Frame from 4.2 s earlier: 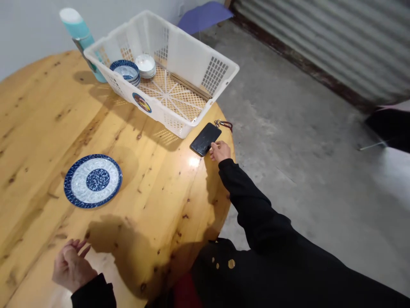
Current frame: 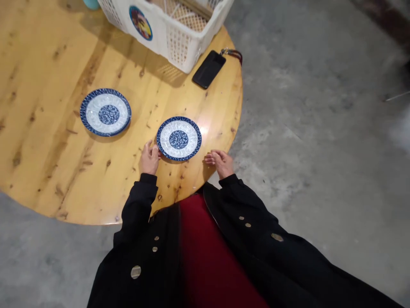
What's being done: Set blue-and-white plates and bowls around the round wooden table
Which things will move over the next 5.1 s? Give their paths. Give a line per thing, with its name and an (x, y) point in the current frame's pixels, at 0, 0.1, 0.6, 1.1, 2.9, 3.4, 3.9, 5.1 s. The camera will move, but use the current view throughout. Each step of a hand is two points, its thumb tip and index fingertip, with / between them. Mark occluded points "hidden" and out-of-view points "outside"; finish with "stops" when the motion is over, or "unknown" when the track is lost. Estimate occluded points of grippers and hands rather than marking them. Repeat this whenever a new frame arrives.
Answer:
blue-and-white patterned plate: (106, 112) (106, 112) (106, 112) (106, 112) (106, 112) (109, 114) (103, 110) (109, 173)
left hand: (155, 149)/(152, 144) (153, 151)/(153, 148) (156, 170)/(154, 167) (158, 197)/(155, 193) (70, 140)/(74, 138) unknown
right hand: (211, 153)/(211, 154) (217, 157)/(216, 158) (231, 168)/(229, 168) (220, 177)/(216, 176) (128, 143)/(129, 138) (121, 124)/(127, 120) (116, 130)/(122, 128) (112, 194)/(121, 192)

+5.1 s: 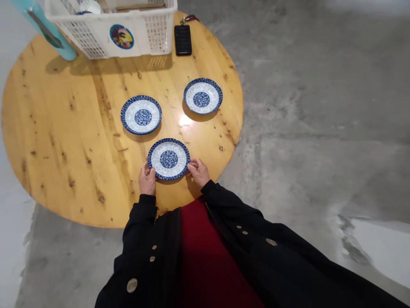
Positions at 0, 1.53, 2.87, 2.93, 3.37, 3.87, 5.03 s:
left hand: (154, 168)/(149, 162) (156, 172)/(155, 175) unknown
right hand: (187, 165)/(190, 163) (191, 170)/(192, 167) (184, 172)/(185, 175) (185, 172)/(185, 175) (194, 178)/(194, 177) (173, 191)/(177, 187) (160, 127)/(162, 129)

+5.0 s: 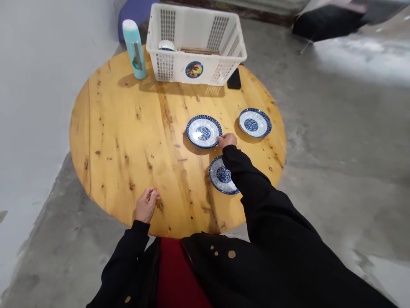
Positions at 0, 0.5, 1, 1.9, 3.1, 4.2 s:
blue-and-white patterned plate: (204, 131) (207, 131) (210, 131) (142, 183) (156, 179) (155, 180)
left hand: (157, 191)/(157, 192) (160, 193)/(162, 194) (157, 188)/(158, 189) (125, 174)/(127, 178) (139, 176)/(137, 177) (141, 171)/(139, 174)

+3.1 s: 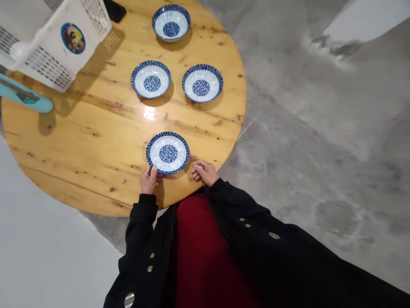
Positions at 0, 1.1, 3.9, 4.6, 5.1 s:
blue-and-white patterned plate: (151, 80) (151, 80) (119, 146) (73, 162) (75, 158)
left hand: (156, 166)/(156, 170) (153, 161)/(154, 166) (107, 165)/(117, 167) (62, 175)/(67, 178) (65, 170)/(71, 172)
right hand: (191, 165)/(192, 165) (210, 149)/(211, 153) (139, 144)/(145, 144) (97, 166)/(98, 167) (97, 165)/(99, 166)

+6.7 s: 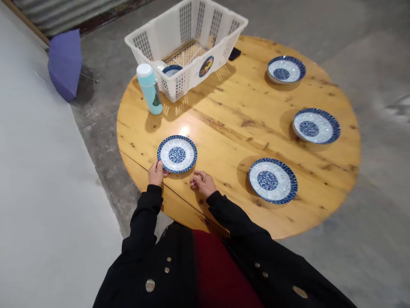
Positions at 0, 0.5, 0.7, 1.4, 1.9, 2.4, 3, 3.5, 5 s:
blue-and-white patterned plate: (272, 181) (272, 181) (272, 181) (260, 174) (261, 175) (260, 181) (259, 181) (260, 181) (258, 171)
blue-and-white patterned plate: (177, 152) (176, 149) (176, 149) (176, 149) (176, 149) (177, 153) (173, 147) (174, 148) (187, 139)
right hand: (192, 175)/(194, 174) (254, 210)/(253, 212) (286, 201)/(282, 205) (269, 192)/(269, 188) (269, 195)/(269, 194) (265, 198)/(268, 197) (266, 198)/(269, 197) (267, 198)/(270, 198) (279, 185)/(273, 191)

